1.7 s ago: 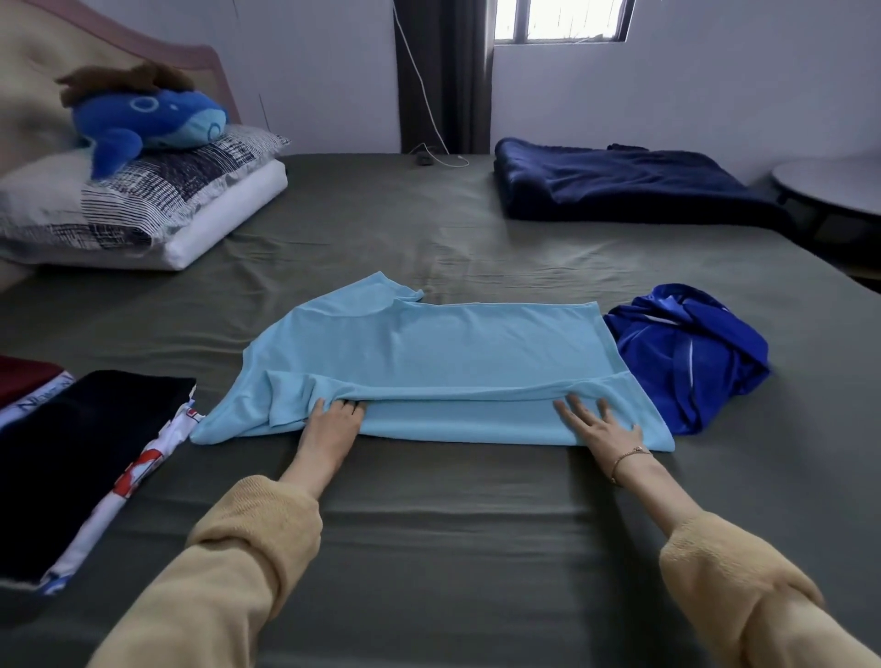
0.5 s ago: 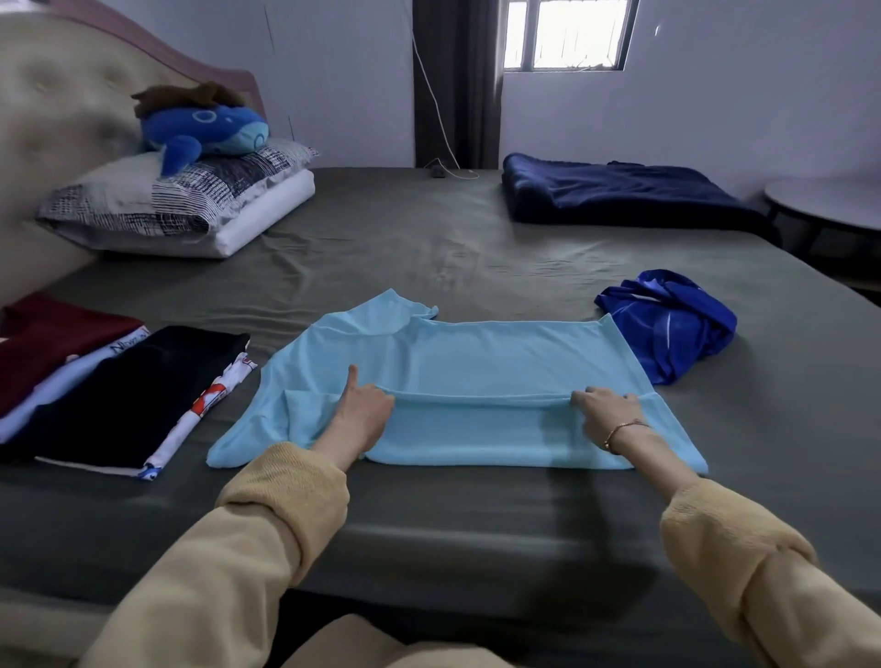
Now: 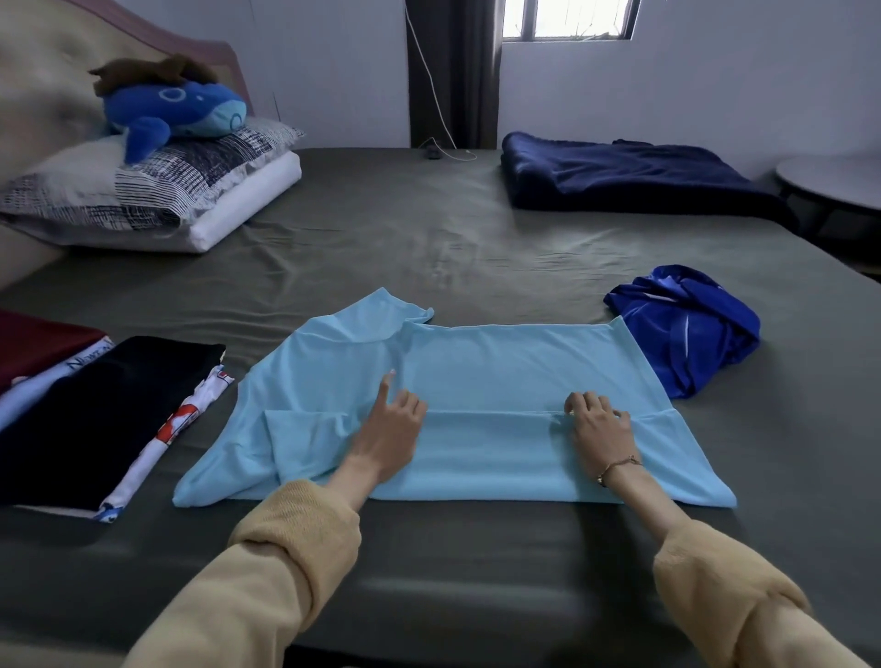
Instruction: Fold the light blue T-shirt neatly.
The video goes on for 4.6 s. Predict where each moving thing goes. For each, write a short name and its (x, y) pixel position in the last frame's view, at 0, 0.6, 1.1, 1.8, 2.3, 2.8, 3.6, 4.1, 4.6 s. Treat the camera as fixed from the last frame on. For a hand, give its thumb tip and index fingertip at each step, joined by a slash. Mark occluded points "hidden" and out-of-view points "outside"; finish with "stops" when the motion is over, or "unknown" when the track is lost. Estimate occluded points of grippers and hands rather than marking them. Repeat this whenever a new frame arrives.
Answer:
light blue T-shirt: (461, 406) (461, 409) (459, 416) (448, 406) (452, 409) (449, 414) (450, 417) (457, 420) (453, 429)
left hand: (393, 436)/(397, 426) (413, 437)/(430, 428) (270, 414)/(250, 426) (289, 380)/(290, 392) (284, 429)/(273, 425) (339, 430)/(339, 395) (421, 353)/(440, 328) (419, 342)/(411, 330) (383, 381)/(384, 370)
right hand: (585, 412)/(568, 406) (553, 425)/(539, 417) (363, 401)/(389, 426) (376, 401)/(375, 409) (377, 432)/(387, 436) (348, 432)/(355, 394) (537, 358)/(532, 327) (578, 345)/(565, 340) (617, 372)/(600, 367)

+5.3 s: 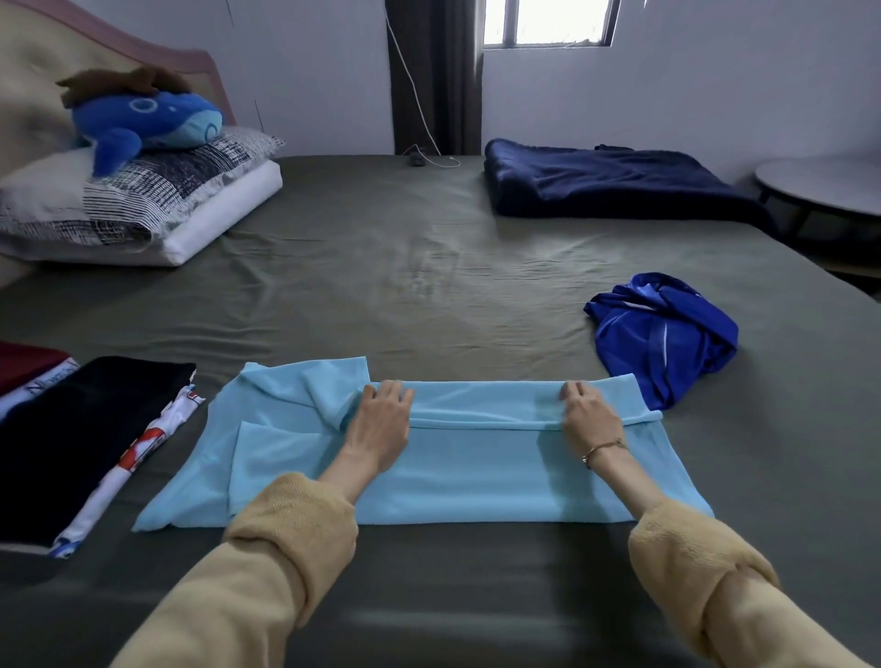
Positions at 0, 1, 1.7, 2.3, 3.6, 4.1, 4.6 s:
light blue T-shirt: (434, 448) (431, 457) (413, 441) (415, 443) (414, 440) (402, 446) (412, 446)
left hand: (397, 436)/(394, 420) (298, 408)/(311, 407) (223, 394)/(261, 432) (260, 416)/(263, 424) (242, 397)/(235, 384) (277, 401)/(275, 418) (277, 404)/(272, 426)
right hand: (577, 398)/(567, 391) (386, 386)/(395, 404) (305, 451)/(309, 439) (313, 447)/(297, 456) (278, 431)/(280, 437) (289, 409)/(308, 391) (316, 430)/(339, 397)

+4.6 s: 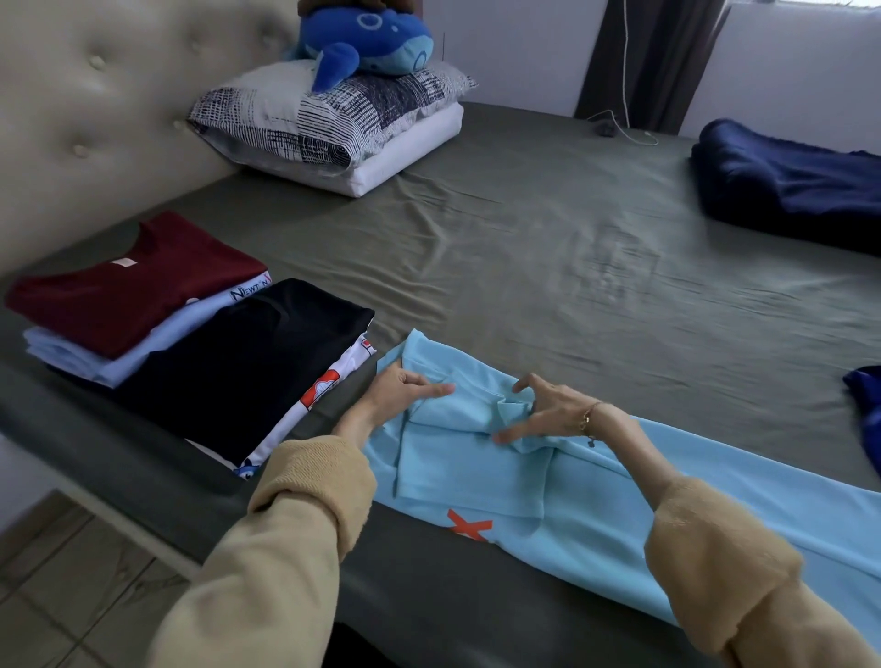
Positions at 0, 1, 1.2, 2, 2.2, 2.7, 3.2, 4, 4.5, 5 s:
light blue T-shirt: (599, 489) (599, 494) (610, 501) (601, 498) (589, 488) (540, 473) (499, 443) (490, 450) (489, 450) (513, 457)
left hand: (453, 384)/(437, 403) (473, 395)/(480, 373) (546, 423)/(558, 409) (722, 496)/(733, 498) (694, 478)/(709, 482) (503, 405)/(519, 407) (390, 373)/(411, 396) (487, 408)/(492, 376) (484, 412)/(477, 372) (526, 450)/(533, 407)
right hand: (493, 430)/(514, 396) (591, 436)/(599, 421) (688, 471)/(690, 454) outside outside (611, 427)/(615, 425) (425, 374)/(436, 374) (535, 416)/(559, 382) (585, 428)/(629, 409) (633, 446)/(638, 461)

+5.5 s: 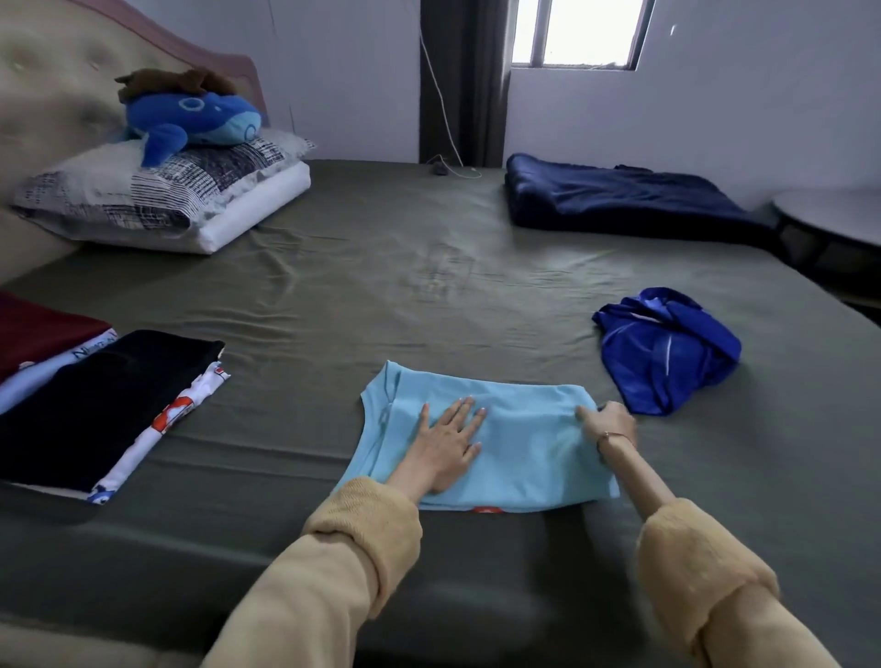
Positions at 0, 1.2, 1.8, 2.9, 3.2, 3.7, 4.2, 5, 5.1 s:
light blue T-shirt: (489, 441) (394, 431) (407, 420) (444, 435) (435, 441) (262, 433) outside (51, 379) (50, 380)
left hand: (478, 438)/(482, 401) (367, 412)/(364, 433) (395, 392)/(399, 401) (416, 405)/(395, 422) (430, 413)/(417, 418) (296, 392)/(296, 389) (28, 340)/(39, 347) (27, 388)/(12, 392) (28, 390)/(7, 393)
right hand: (576, 407)/(592, 421) (429, 387)/(428, 375) (430, 388)/(437, 393) (484, 410)/(498, 423) (453, 407)/(452, 418) (334, 401)/(320, 401) (136, 330)/(115, 326) (173, 353)/(194, 359) (172, 353)/(193, 365)

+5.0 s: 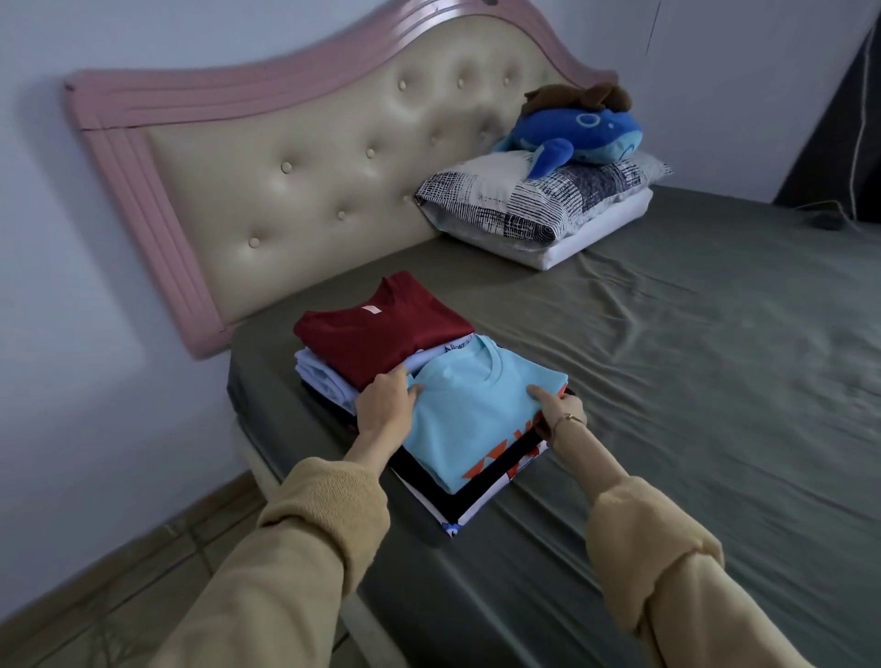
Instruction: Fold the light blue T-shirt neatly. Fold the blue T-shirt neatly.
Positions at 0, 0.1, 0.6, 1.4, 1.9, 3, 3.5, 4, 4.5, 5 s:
light blue T-shirt: (475, 406) (476, 408) (480, 413) hidden hidden (519, 432) stops
left hand: (417, 378)/(403, 373) (417, 379)/(401, 374) (532, 393)/(523, 376) outside outside outside (796, 611)/(706, 482) outside outside (722, 476)/(649, 426)
right hand: (526, 386)/(535, 396) (526, 386)/(535, 403) (647, 422)/(654, 438) outside outside outside outside outside outside outside

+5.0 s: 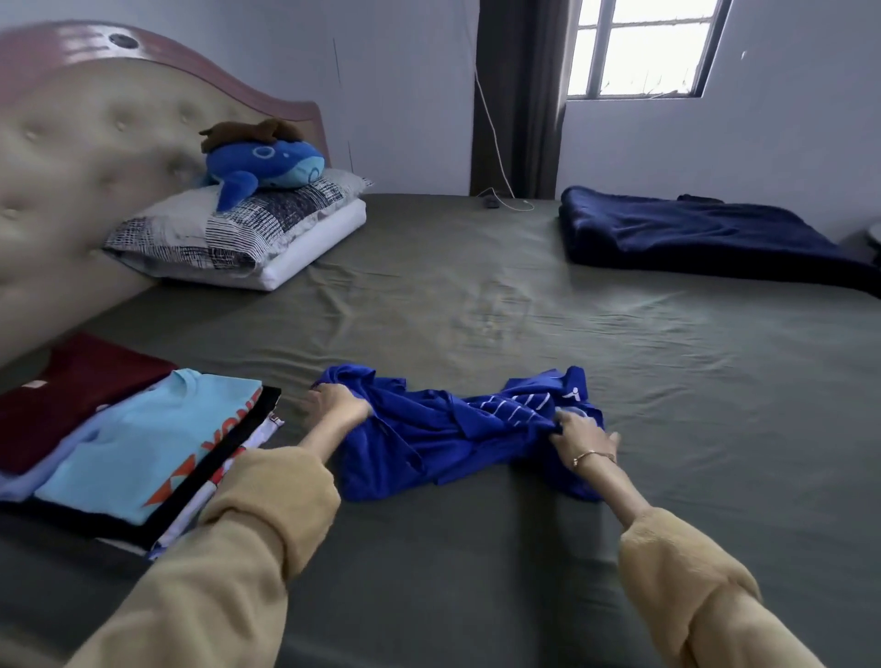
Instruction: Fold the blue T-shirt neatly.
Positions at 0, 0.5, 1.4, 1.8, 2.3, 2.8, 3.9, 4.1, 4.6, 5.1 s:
royal blue T-shirt with white stripes: (454, 430) (506, 415) (556, 398) (566, 393) (572, 392) (580, 401) (572, 179) (554, 221) (532, 373) (538, 405)
left hand: (369, 406)/(323, 392) (533, 410)/(530, 381) (472, 417)/(472, 411) (519, 395)/(533, 396) (500, 353)/(492, 362) (415, 392)/(420, 393) (445, 98)/(465, 104) (422, 171)/(432, 169) (407, 425)/(397, 414) (408, 459)/(394, 459)
right hand: (557, 431)/(554, 426) (619, 377)/(603, 359) (563, 458)/(561, 441) (562, 405)/(537, 408) (639, 327)/(642, 331) (700, 346)/(682, 352) (754, 104)/(735, 90) (738, 176)/(721, 168) (674, 451)/(678, 451) (729, 515)/(748, 506)

